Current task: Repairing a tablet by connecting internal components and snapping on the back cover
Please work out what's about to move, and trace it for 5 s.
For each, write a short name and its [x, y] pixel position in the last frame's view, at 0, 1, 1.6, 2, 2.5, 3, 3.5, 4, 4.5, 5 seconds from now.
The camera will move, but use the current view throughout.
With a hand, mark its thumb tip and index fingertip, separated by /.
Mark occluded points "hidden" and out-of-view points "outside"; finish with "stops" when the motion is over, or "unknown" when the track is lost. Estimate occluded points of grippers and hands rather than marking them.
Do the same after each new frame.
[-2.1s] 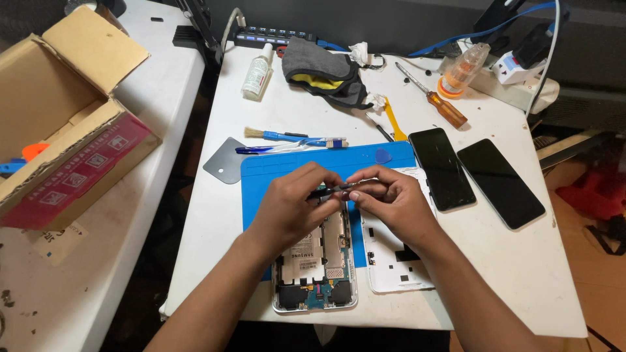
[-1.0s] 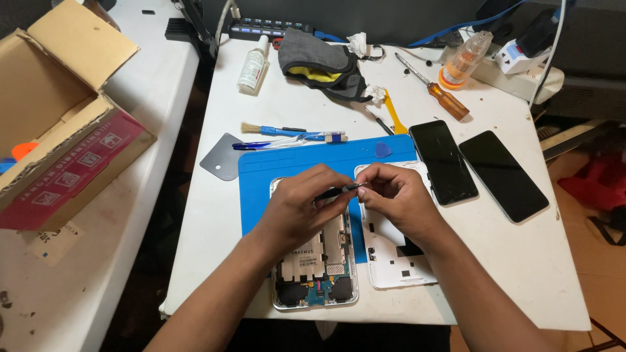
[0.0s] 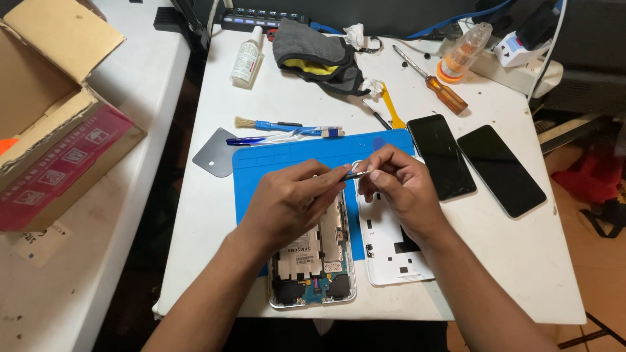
black precision screwdriver: [337, 179] [325, 177] [323, 175] [323, 176] [325, 177] [326, 177] [325, 177] [324, 176] [309, 152] [304, 175]
left hand: [337, 181]/[350, 171] [327, 178]/[344, 174] [328, 178]/[343, 170] [328, 180]/[344, 173] [328, 179]/[345, 171] [328, 181]/[347, 171] [329, 180]/[345, 171] [330, 179]/[343, 171] [312, 158]/[312, 136] [297, 181]/[331, 153]
right hand: [371, 171]/[372, 172] [361, 177]/[362, 178] [364, 173]/[365, 174] [362, 174]/[364, 176] [364, 173]/[366, 174] [365, 173]/[366, 176] [363, 174]/[365, 175] [364, 173]/[366, 175] [399, 159]/[400, 166] [404, 171]/[410, 169]

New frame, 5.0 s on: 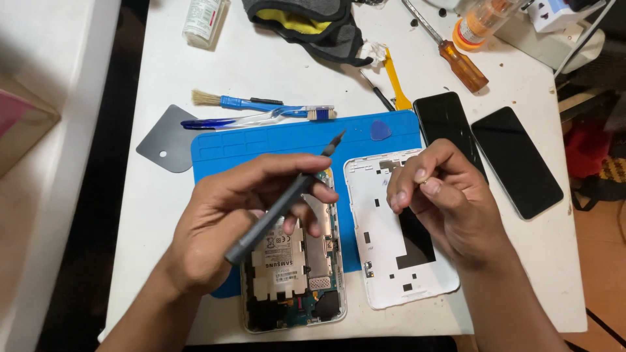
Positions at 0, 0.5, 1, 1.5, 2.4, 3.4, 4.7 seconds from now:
black precision screwdriver: [285, 199] [311, 236] [305, 236] [302, 235] [302, 234] [302, 229] [241, 155]
left hand: [275, 211]/[323, 166] [333, 228]/[360, 208] [325, 221]/[353, 210] [326, 216]/[351, 213] [317, 219]/[358, 204] [321, 216]/[353, 196] [290, 157]/[232, 105]
right hand: [418, 184]/[425, 179] [389, 194]/[389, 195] [389, 195]/[387, 197] [379, 199]/[377, 202] [386, 198]/[384, 196] [376, 193]/[379, 187] [363, 180]/[350, 159]

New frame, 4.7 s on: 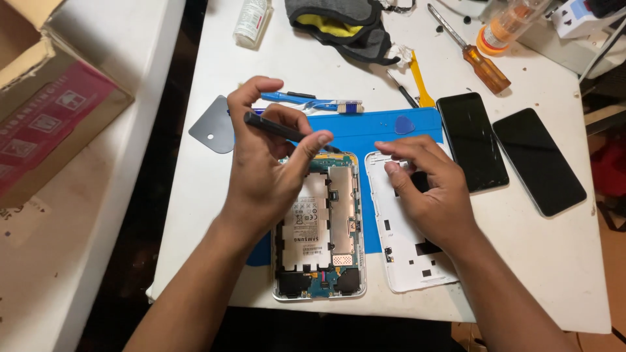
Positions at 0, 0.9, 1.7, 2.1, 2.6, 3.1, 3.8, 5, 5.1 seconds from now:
black precision screwdriver: [287, 132] [210, 211] [217, 209] [232, 213] [235, 211] [237, 212] [247, 216] [259, 224] [267, 226]
left hand: [327, 136]/[283, 88] [244, 208]/[159, 177] [253, 210]/[169, 183] [271, 217]/[194, 191] [274, 217]/[200, 190] [274, 217]/[205, 191] [273, 222]/[230, 206] [280, 229]/[246, 220] [288, 228]/[257, 221]
right hand: [389, 166]/[377, 146] [345, 221]/[332, 177] [338, 231]/[322, 189] stops

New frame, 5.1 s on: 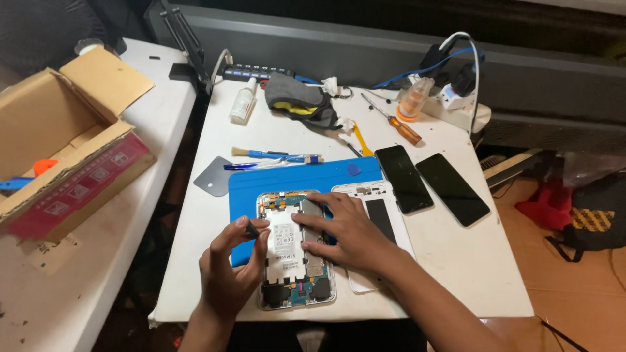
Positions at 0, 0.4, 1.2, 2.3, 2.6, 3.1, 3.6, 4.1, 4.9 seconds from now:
black precision screwdriver: [251, 231] [249, 231] [243, 226] [247, 227] [238, 225] [240, 226] [245, 216] [248, 220] [238, 224]
left hand: [267, 237]/[245, 222] [262, 237]/[241, 222] [250, 228]/[230, 206] [261, 232]/[238, 208] [245, 227]/[224, 204] [248, 228]/[227, 204] [255, 223]/[238, 192] [257, 226]/[248, 207] [252, 227]/[236, 206]
right hand: [306, 247]/[293, 218] [307, 246]/[293, 218] [302, 243]/[293, 216] [302, 244]/[292, 215] [301, 243]/[292, 215] [301, 243]/[292, 216] [301, 243]/[292, 216] [301, 242]/[291, 216] [308, 233]/[299, 219]

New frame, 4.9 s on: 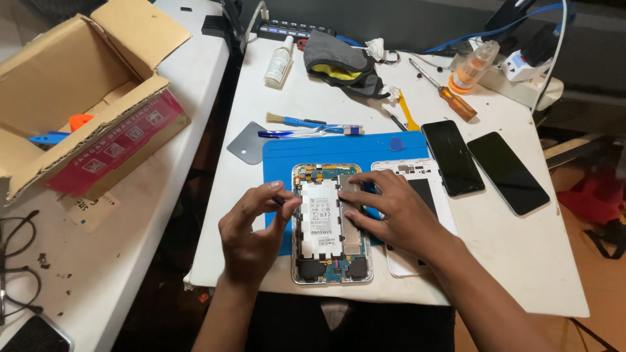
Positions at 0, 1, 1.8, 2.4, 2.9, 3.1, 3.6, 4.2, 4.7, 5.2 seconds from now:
black precision screwdriver: [280, 199] [272, 186] [290, 193] [298, 198] [308, 195] [309, 194] [314, 104] [341, 141] [341, 136] [334, 135]
left hand: [293, 202]/[279, 180] [284, 189]/[275, 161] [302, 195]/[297, 176] [325, 215]/[304, 185] [327, 212]/[306, 191] [327, 207]/[307, 189] [323, 105]/[337, 126] [352, 135]/[358, 139] [345, 129]/[359, 129] [334, 126]/[350, 131]
right hand: [348, 212]/[338, 196] [360, 200]/[352, 182] [357, 216]/[349, 191] [354, 226]/[355, 189] [363, 227]/[364, 192] [360, 225]/[362, 191] [390, 161]/[385, 153] [381, 173]/[378, 164] [384, 171]/[382, 161] [378, 151]/[377, 134]

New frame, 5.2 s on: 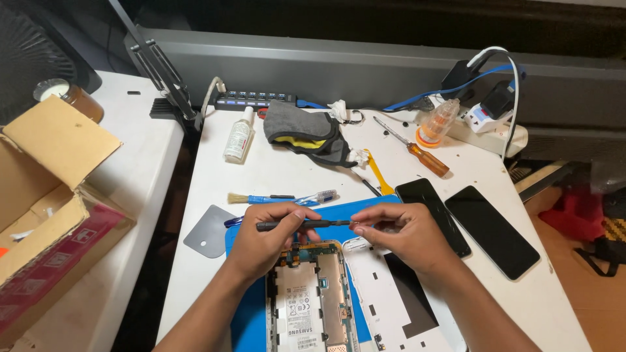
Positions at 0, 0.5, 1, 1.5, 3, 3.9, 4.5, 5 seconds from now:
left hand: [302, 214]/[320, 218] [300, 208]/[318, 215] [302, 210]/[320, 218] [311, 217]/[326, 215] [310, 215]/[324, 210] [315, 225]/[320, 211] [317, 229]/[322, 219] [318, 232]/[322, 223]
right hand: [354, 235]/[351, 215] [355, 225]/[353, 213] [356, 223]/[354, 213] [359, 219]/[359, 210] [366, 211]/[363, 206] [368, 210]/[367, 203] [364, 214]/[362, 207] [366, 213]/[368, 204]

